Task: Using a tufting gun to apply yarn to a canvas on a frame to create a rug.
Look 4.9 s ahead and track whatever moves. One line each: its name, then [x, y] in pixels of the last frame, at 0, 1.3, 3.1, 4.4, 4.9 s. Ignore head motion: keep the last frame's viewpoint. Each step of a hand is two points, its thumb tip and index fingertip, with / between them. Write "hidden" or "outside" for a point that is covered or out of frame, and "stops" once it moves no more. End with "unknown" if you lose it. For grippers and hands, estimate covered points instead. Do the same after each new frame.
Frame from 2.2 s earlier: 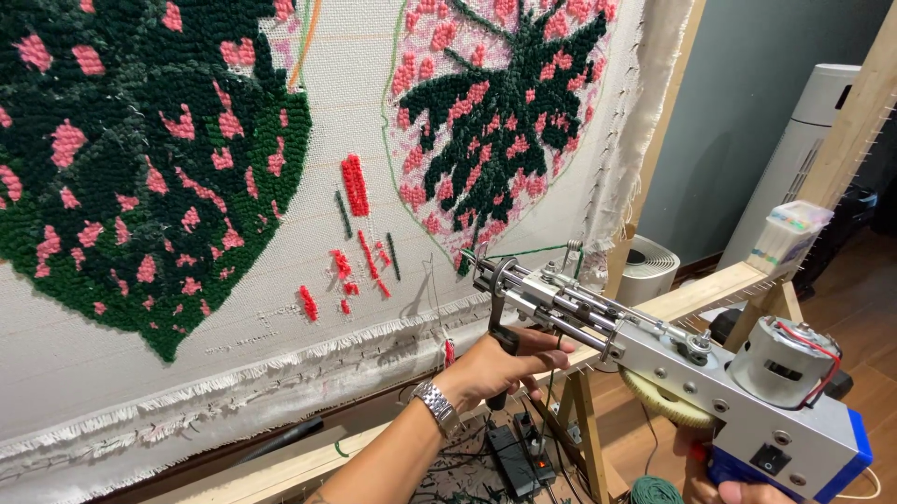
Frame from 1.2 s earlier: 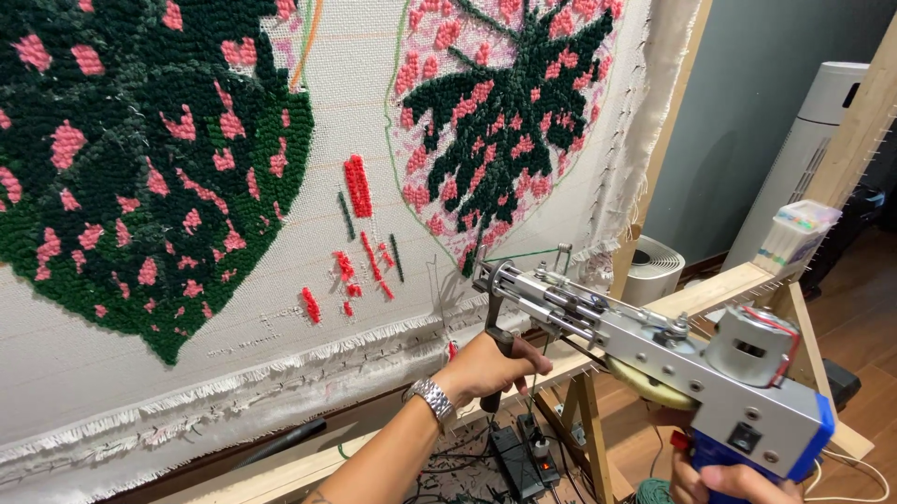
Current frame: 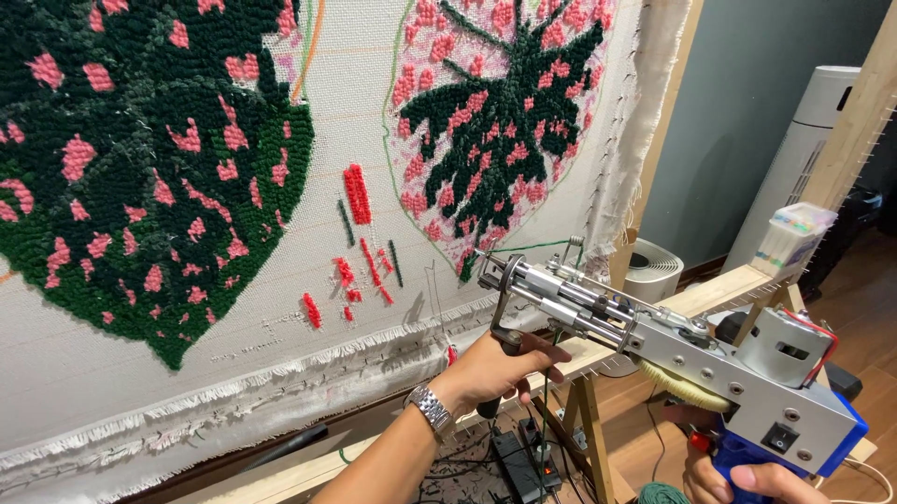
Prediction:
silver and blue tufting gun: [694, 361] [628, 349] [684, 362] [628, 347] [684, 365]
left hand: [551, 359]/[566, 358] [529, 344]/[531, 349] [557, 346]/[569, 348] [531, 331]/[535, 330] [564, 351]/[565, 335]
right hand: [743, 472]/[681, 427] [665, 458]/[631, 411] unknown

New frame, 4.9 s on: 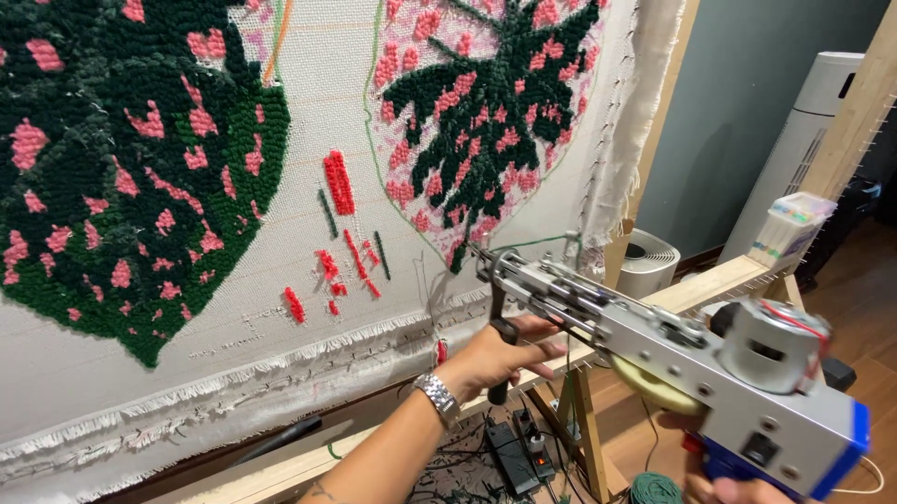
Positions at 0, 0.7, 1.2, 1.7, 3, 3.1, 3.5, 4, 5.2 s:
silver and blue tufting gun: [680, 358] [642, 350] [542, 353] [493, 392] [483, 377] [487, 379] [483, 376] [488, 376] [489, 380]
small metal scissors: [499, 374] [499, 374] [499, 374] hidden [520, 255] [517, 254] [521, 259] [509, 254] [520, 261]
left hand: [558, 344]/[559, 328] [487, 346]/[500, 353] [410, 335]/[396, 336] [388, 344]/[386, 291] [380, 338]/[380, 312] [384, 338]/[381, 316] [381, 333]/[378, 320] [386, 335]/[382, 316] [388, 338]/[380, 321]

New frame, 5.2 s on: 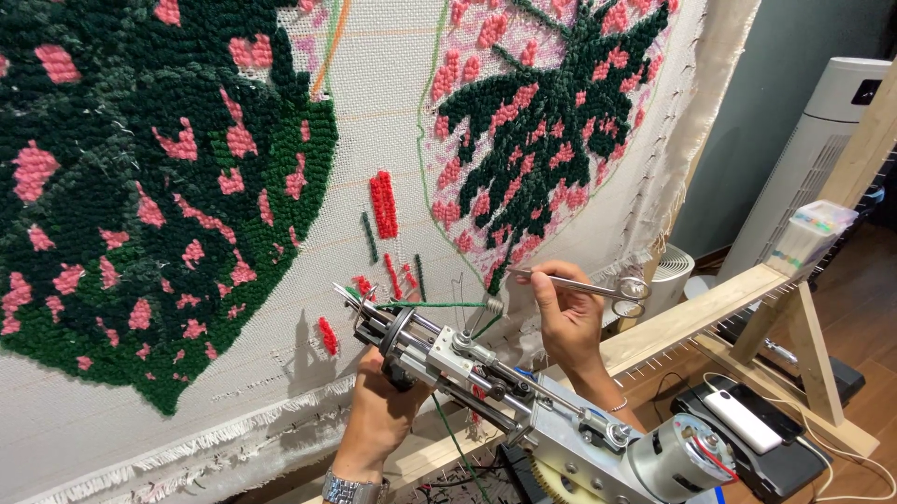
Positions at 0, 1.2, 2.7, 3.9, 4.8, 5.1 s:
small metal scissors: [589, 288] [572, 282] [591, 288] [589, 292] [561, 270] [574, 273]
right hand: [538, 279]/[536, 270] [519, 273]/[515, 265] [536, 277]/[532, 269] [530, 280]/[529, 269] [513, 273]/[518, 266] [525, 272]/[522, 272]

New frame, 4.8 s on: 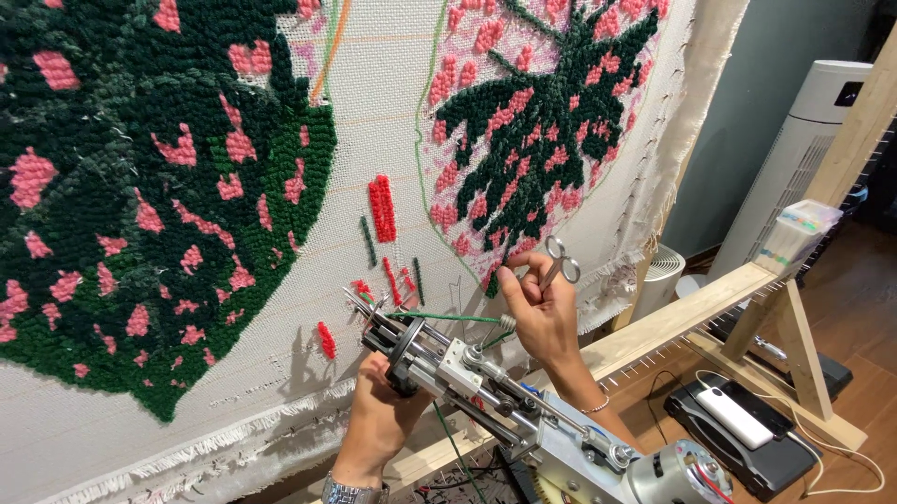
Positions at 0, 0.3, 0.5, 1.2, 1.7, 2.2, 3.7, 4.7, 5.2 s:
silver and blue tufting gun: [561, 437] [561, 437] [560, 437] [553, 435] [573, 422] [653, 332] [788, 368] [726, 388] [723, 387]
small metal scissors: [554, 270] [566, 273] [595, 274] [555, 388] [552, 385] stops
left hand: [437, 384]/[417, 365] [436, 385]/[413, 368] [437, 385]/[414, 360] [427, 385]/[397, 372] [441, 376]/[426, 357] [492, 346]/[472, 324] [659, 397]/[632, 369] [598, 399]/[598, 399] [605, 402]/[593, 415]
right hand: [506, 274]/[511, 267] [518, 273]/[515, 273] [540, 271]/[536, 272] [559, 397]/[561, 382] [591, 401]/[574, 379] [761, 457]/[688, 406] [835, 469]/[789, 432] [769, 477]/[754, 450] [757, 472]/[752, 456]

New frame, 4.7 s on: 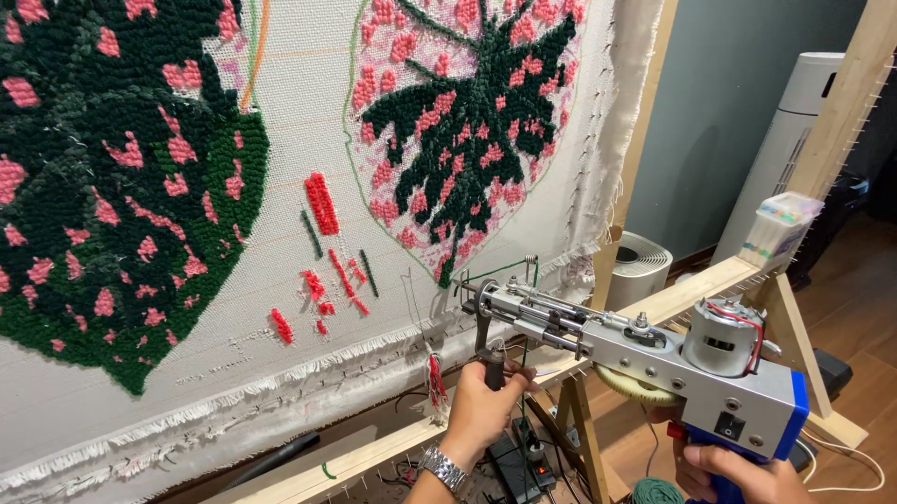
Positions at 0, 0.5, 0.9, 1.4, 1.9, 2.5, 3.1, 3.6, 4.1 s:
silver and blue tufting gun: [652, 367] [650, 366] [642, 359] [625, 349] [656, 357] [642, 355] [659, 360] [653, 359] [638, 353]
left hand: [524, 375]/[529, 376] [531, 378]/[522, 391] [533, 374]/[524, 382] [520, 369]/[512, 365] [538, 371]/[526, 367] [532, 367]/[520, 365] [539, 376]/[528, 368] [536, 375]/[524, 370] [525, 367]/[514, 364]
right hand: [699, 454]/[691, 430] [690, 450]/[691, 437] [684, 444]/[674, 433] [667, 432]/[652, 411] [702, 441]/[705, 441] [687, 435]/[688, 439] [710, 442]/[701, 422] [701, 435]/[699, 426] [681, 433]/[668, 416]

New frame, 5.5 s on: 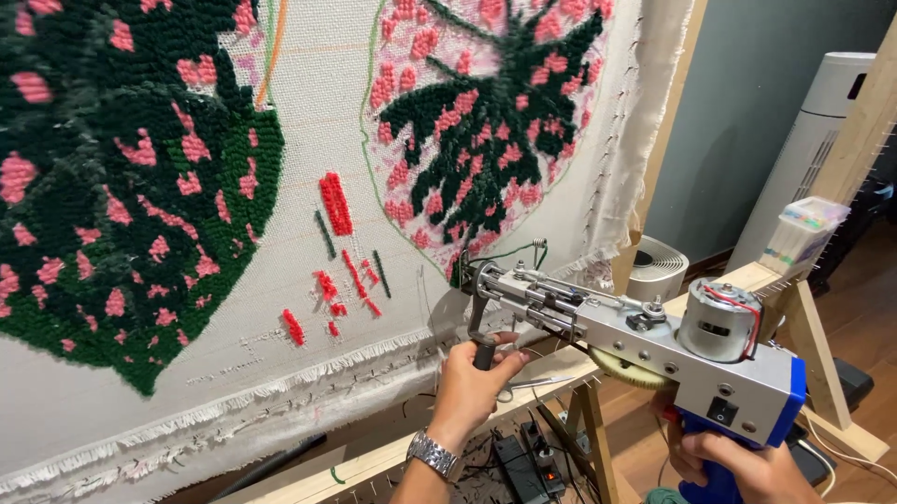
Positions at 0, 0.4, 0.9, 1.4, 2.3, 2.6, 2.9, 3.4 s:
silver and blue tufting gun: [645, 347] [702, 355] [689, 359] [707, 359] [721, 357] [746, 370] [731, 375] [731, 360]
left hand: [526, 357]/[516, 343] [564, 365]/[547, 333] [568, 372]/[558, 345] [568, 372]/[546, 341] [567, 364]/[566, 348] [454, 298]/[463, 280] [425, 302]/[447, 292] [458, 320]/[485, 347]
right hand: [693, 441]/[685, 423] [752, 455]/[740, 422] [748, 451]/[720, 423] [766, 458]/[728, 423] [781, 459]/[736, 425] [813, 464]/[758, 428] [806, 465]/[755, 433] [805, 455]/[742, 421]

